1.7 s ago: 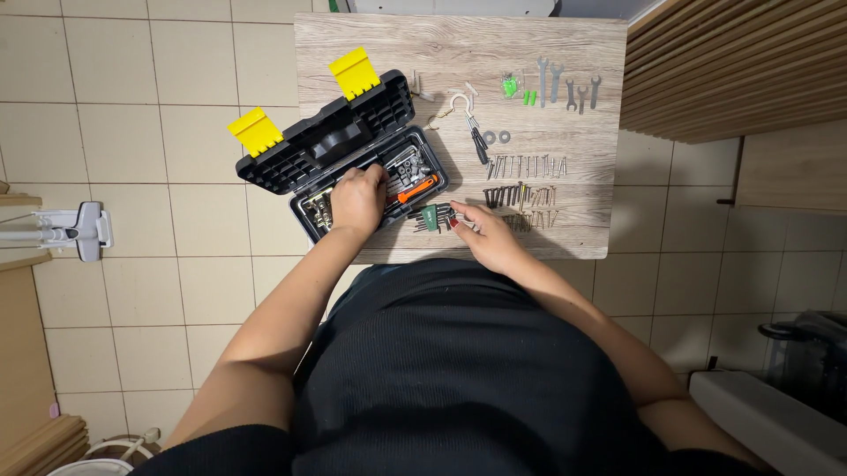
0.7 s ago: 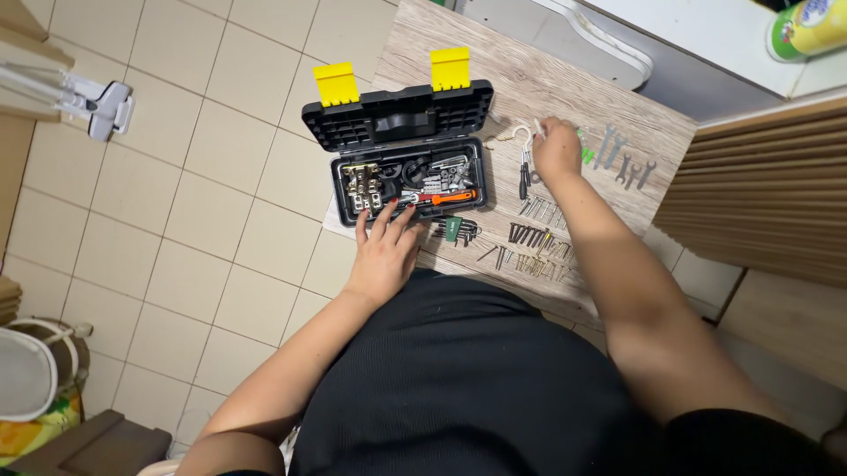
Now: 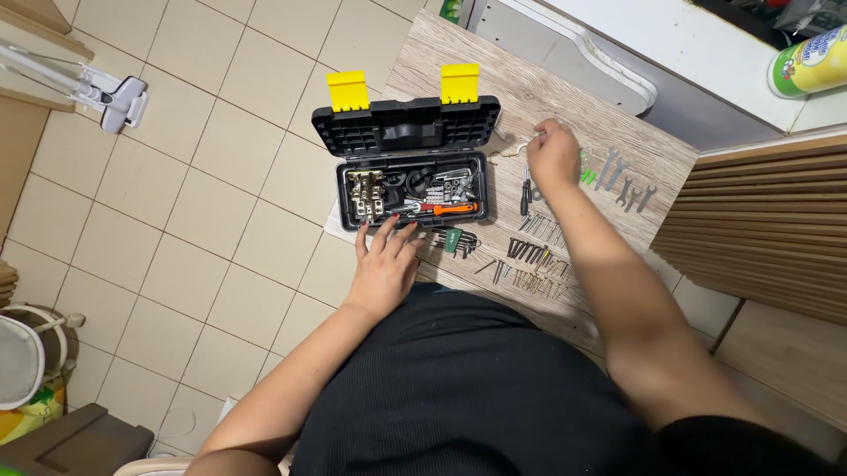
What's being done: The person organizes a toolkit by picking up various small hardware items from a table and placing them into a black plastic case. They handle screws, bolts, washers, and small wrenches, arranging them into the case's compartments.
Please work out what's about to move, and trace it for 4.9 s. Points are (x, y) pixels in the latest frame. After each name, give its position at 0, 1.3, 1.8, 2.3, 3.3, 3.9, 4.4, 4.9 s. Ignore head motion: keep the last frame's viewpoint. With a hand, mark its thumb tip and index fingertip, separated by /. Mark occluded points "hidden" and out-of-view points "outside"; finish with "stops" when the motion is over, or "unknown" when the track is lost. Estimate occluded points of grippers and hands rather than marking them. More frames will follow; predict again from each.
small silver screw: (540, 134) (476, 235) (452, 195) hidden hidden hidden hidden hidden
thin silver screw: hidden hidden hidden hidden hidden (561, 203) (551, 191) (489, 239)
left hand: (414, 264)/(418, 242) (463, 250)/(468, 240) (445, 191)/(443, 188) (436, 197)/(441, 195) (439, 201)/(445, 197) (467, 258)/(481, 237) (448, 270)/(455, 254) (464, 267)/(472, 246)
right hand: (537, 141)/(537, 132) (478, 246)/(475, 228) (507, 261)/(518, 224) (501, 277)/(515, 246) (503, 270)/(518, 240) (555, 203)/(560, 199) (549, 194)/(552, 192) (496, 248)/(498, 241)

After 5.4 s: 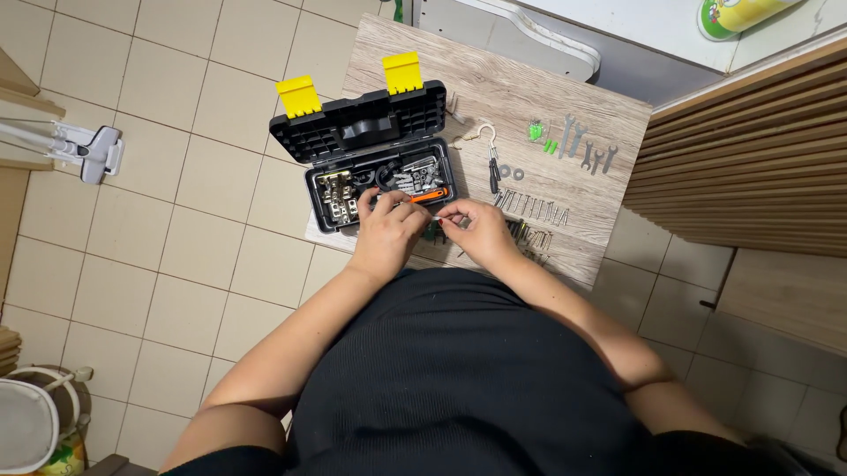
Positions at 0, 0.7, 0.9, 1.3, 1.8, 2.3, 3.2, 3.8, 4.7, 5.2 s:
small silver nail: hidden hidden hidden hidden hidden hidden (477, 112) (473, 111) (422, 223) hidden
left hand: (421, 225)/(426, 218) (387, 176)/(382, 176) (388, 170)/(384, 171) (386, 172)/(389, 171) (383, 176)/(388, 171) (411, 198)/(414, 166) (397, 244)/(392, 223) (396, 247)/(395, 227) (418, 227)/(414, 221) (392, 205)/(387, 202)
right hand: (443, 223)/(441, 215) (451, 234)/(451, 203) (450, 238)/(454, 203) (450, 248)/(457, 208) (448, 249)/(454, 211) (453, 239)/(459, 194) (476, 116)/(481, 107) (473, 112)/(476, 107) (432, 224)/(434, 215) (444, 248)/(445, 233)

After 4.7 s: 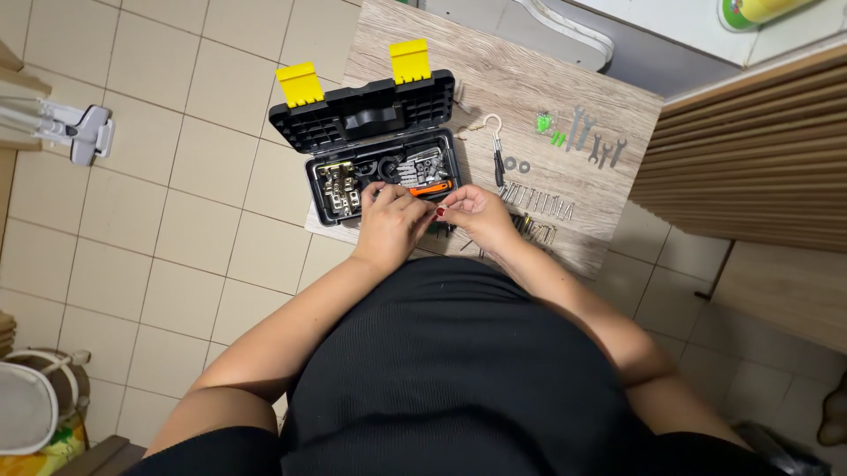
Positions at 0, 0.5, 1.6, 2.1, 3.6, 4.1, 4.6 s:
long silver screw: hidden hidden hidden hidden (472, 152) (433, 223) hidden
left hand: (432, 215)/(428, 209) (404, 193)/(399, 190) (402, 191)/(407, 185) (431, 206)/(432, 188) (423, 208)/(420, 198) (429, 227)/(427, 222) (406, 197)/(405, 192)
right hand: (444, 213)/(446, 204) (455, 237)/(456, 222) (458, 247)/(457, 230) (486, 163)/(489, 150) (477, 158)/(473, 147) (441, 225)/(442, 219) (452, 235)/(450, 224)

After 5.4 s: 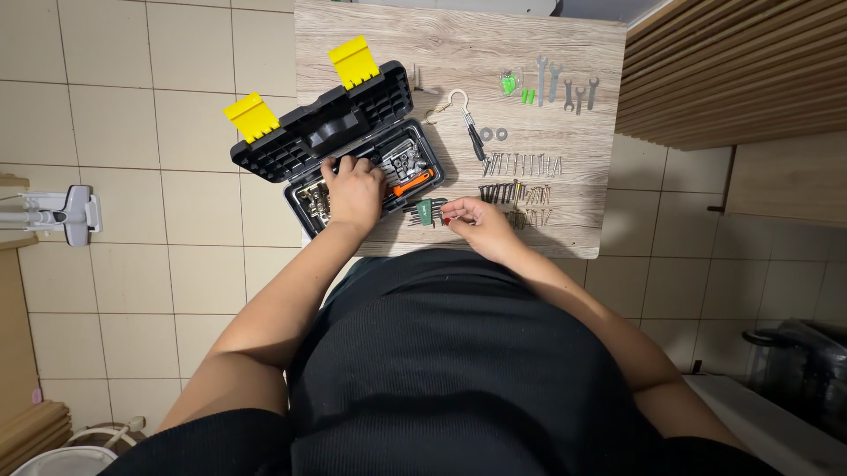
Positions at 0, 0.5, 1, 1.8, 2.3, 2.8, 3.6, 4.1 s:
long silver screw: (417, 77) (417, 77) (417, 77) (417, 71) (424, 96) (417, 206) hidden hidden
left hand: (382, 182)/(377, 181) (395, 183)/(389, 165) (420, 186)/(413, 146) (388, 208)/(364, 174) (390, 199)/(376, 167) (418, 215)/(411, 208) (378, 185)/(380, 182) (378, 184)/(380, 183)
right hand: (450, 225)/(443, 212) (448, 216)/(443, 200) (449, 172)/(442, 142) (422, 78)/(420, 72) (434, 101)/(433, 93) (426, 201)/(423, 186) (451, 229)/(448, 207) (455, 232)/(452, 211)

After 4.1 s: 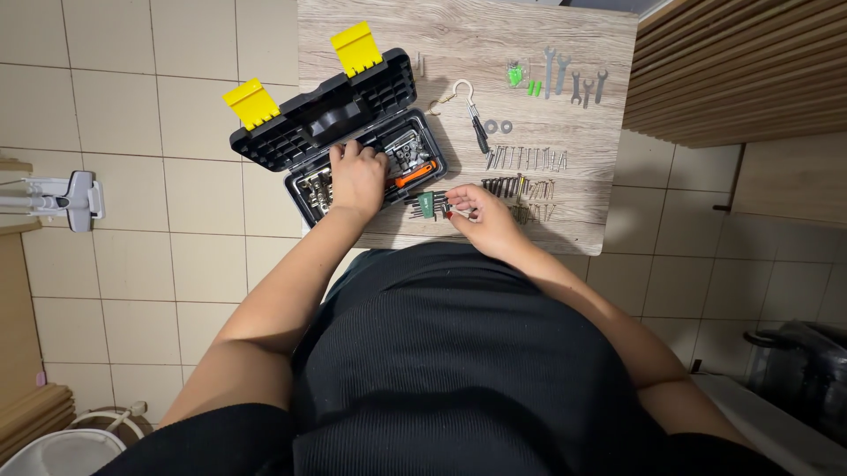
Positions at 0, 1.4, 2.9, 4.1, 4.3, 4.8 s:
thin steel nail: (425, 65) (425, 65) (444, 88) (376, 148) hidden hidden
left hand: (374, 169)/(377, 168) (420, 190)/(410, 153) (398, 180)/(391, 156) (373, 158)/(366, 153) (370, 155)/(371, 150) (372, 155)/(376, 147)
right hand: (451, 219)/(448, 197) (454, 99)/(452, 69) (445, 93)/(444, 90) (446, 188)/(442, 167) (456, 193)/(452, 171) (469, 206)/(468, 186)

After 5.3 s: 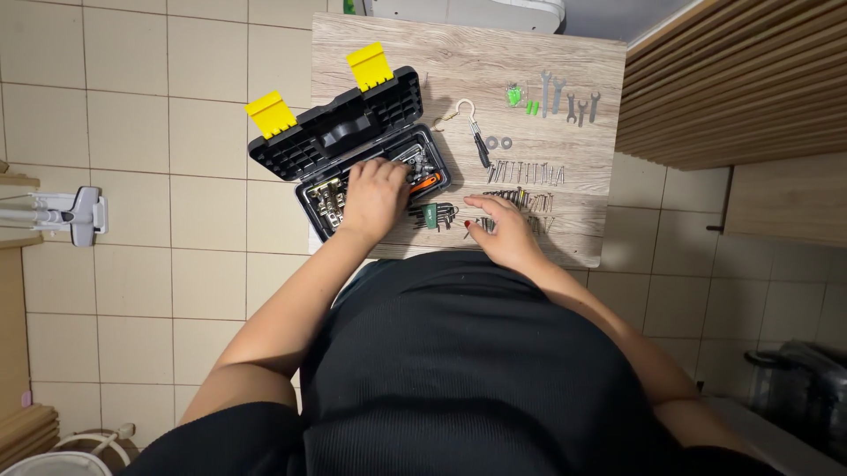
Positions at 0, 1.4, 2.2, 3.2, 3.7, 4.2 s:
left hand: (406, 184)/(405, 167) (374, 236)/(359, 212) (410, 213)/(405, 195) (379, 181)/(377, 179) (375, 172)/(377, 173) (377, 172)/(379, 173)
right hand: (471, 225)/(468, 198) (416, 61)/(422, 51) (465, 158)/(462, 153) (450, 219)/(445, 206) (456, 226)/(452, 214) (458, 228)/(452, 215)

